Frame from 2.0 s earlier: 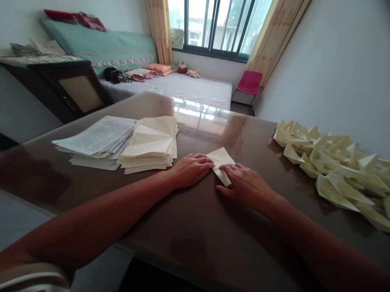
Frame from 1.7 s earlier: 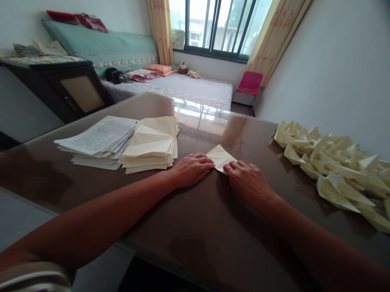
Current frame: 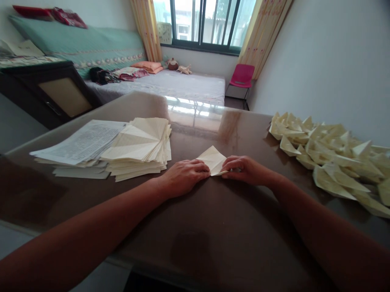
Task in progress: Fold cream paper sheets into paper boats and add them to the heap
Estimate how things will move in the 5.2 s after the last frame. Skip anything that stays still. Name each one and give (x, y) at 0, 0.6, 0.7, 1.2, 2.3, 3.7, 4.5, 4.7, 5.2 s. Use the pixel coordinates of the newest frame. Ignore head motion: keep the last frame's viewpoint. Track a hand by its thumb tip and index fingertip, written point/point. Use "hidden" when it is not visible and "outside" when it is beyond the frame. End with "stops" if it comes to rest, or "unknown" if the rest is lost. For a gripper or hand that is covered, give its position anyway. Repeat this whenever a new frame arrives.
left hand: (204, 179)/(212, 177) (203, 178)/(209, 178) (203, 178)/(209, 177) (206, 179)/(214, 175) (208, 180)/(219, 174) (210, 182)/(219, 175) (201, 170)/(210, 161) (204, 177)/(213, 169) (207, 183)/(210, 180)
right hand: (224, 177)/(223, 177) (223, 168)/(229, 173) (223, 168)/(229, 172) (222, 169)/(229, 172) (223, 167)/(222, 161) (235, 181)/(231, 181) (228, 165)/(222, 165) (230, 164)/(222, 166) (226, 171)/(217, 170)

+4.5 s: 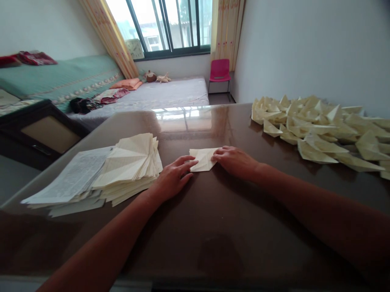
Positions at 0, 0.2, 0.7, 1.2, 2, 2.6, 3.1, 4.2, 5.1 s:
partly folded cream paper sheet: (204, 159) (202, 161) (201, 165) (200, 163) (200, 159) (206, 171) (206, 170) stops
left hand: (192, 174)/(199, 163) (196, 180)/(203, 170) (200, 185)/(203, 181) (199, 184)/(206, 176) (191, 176)/(202, 171) (208, 188)/(212, 186) (206, 177)/(202, 181) (200, 174)/(197, 176) (207, 189)/(210, 184)
right hand: (218, 162)/(213, 163) (219, 160)/(212, 164) (216, 168)/(208, 169) (216, 173)/(208, 170) (212, 169)/(209, 168) (215, 175)/(213, 176) (215, 175)/(214, 176) (213, 180)/(209, 175) (214, 182)/(208, 178)

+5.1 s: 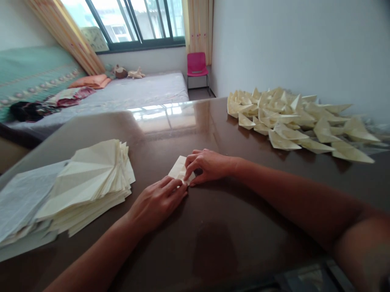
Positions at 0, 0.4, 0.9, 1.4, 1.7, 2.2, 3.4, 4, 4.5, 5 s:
left hand: (185, 195)/(188, 189) (183, 196)/(186, 188) (174, 191)/(181, 189) (172, 195)/(181, 193) (176, 194)/(186, 191) (171, 195)/(185, 191) (181, 189)/(185, 185) (172, 170)/(180, 155) (168, 173)/(179, 166) (178, 181)/(180, 170)
right hand: (192, 186)/(187, 182) (191, 186)/(189, 184) (193, 184)/(189, 183) (201, 177)/(195, 185) (199, 182)/(196, 186) (203, 179)/(196, 188) (187, 186)/(184, 176) (189, 176)/(191, 176) (187, 184)/(185, 181) (196, 178)/(192, 167)

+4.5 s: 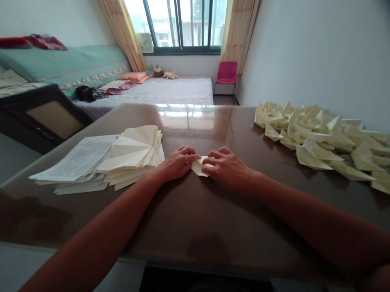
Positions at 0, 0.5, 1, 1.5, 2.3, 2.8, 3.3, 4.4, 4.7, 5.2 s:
partly folded cream paper sheet: (200, 165) (207, 160) (206, 160) (204, 166) (205, 166) (205, 166) stops
left hand: (194, 161)/(203, 158) (201, 170)/(203, 162) (198, 167)/(203, 160) (198, 178)/(203, 166) (197, 171)/(196, 170) (198, 166)/(199, 168) (197, 161)/(198, 163) (195, 163)/(196, 162) (197, 165)/(204, 155) (202, 171)/(211, 165)
right hand: (209, 174)/(206, 172) (217, 171)/(214, 161) (216, 169)/(210, 163) (217, 175)/(204, 165) (211, 175)/(208, 166) (215, 164)/(213, 167) (215, 169)/(216, 166) (216, 161)/(218, 161) (216, 161)/(218, 161) (219, 166)/(216, 157)

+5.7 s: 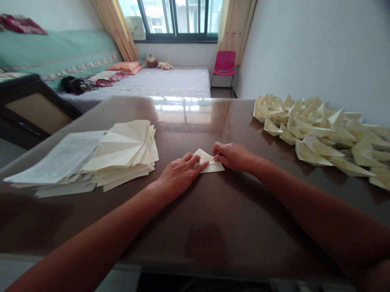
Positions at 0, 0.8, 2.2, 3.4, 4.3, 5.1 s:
partly folded cream paper sheet: (204, 162) (202, 163) (202, 162) (205, 163) (198, 157) (208, 164)
left hand: (197, 171)/(209, 163) (188, 171)/(193, 165) (194, 165)/(192, 167) (207, 176)/(202, 163) (196, 155)/(192, 154) (192, 159)/(191, 162)
right hand: (217, 156)/(216, 155) (222, 171)/(219, 172) (210, 161)/(213, 158) (213, 155)/(214, 156) (207, 164)/(198, 154) (216, 162)/(209, 153)

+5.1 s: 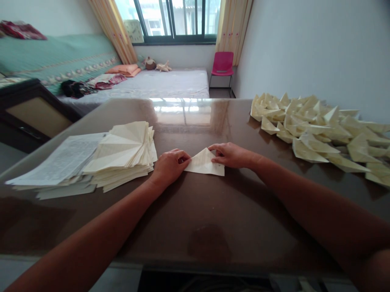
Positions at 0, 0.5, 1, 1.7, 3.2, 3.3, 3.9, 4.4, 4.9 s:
left hand: (190, 159)/(189, 162) (196, 168)/(192, 168) (195, 169)/(193, 170) (192, 175)/(195, 171) (193, 158)/(191, 159) (194, 157)/(191, 159) (195, 158)/(191, 160) (197, 167)/(205, 162) (198, 168)/(211, 160)
right hand: (214, 161)/(208, 153) (219, 161)/(220, 162) (218, 156)/(215, 157) (215, 170)/(211, 169) (214, 155)/(214, 158) (214, 155)/(214, 158) (213, 156)/(213, 157) (213, 156)/(214, 157) (218, 155)/(218, 152)

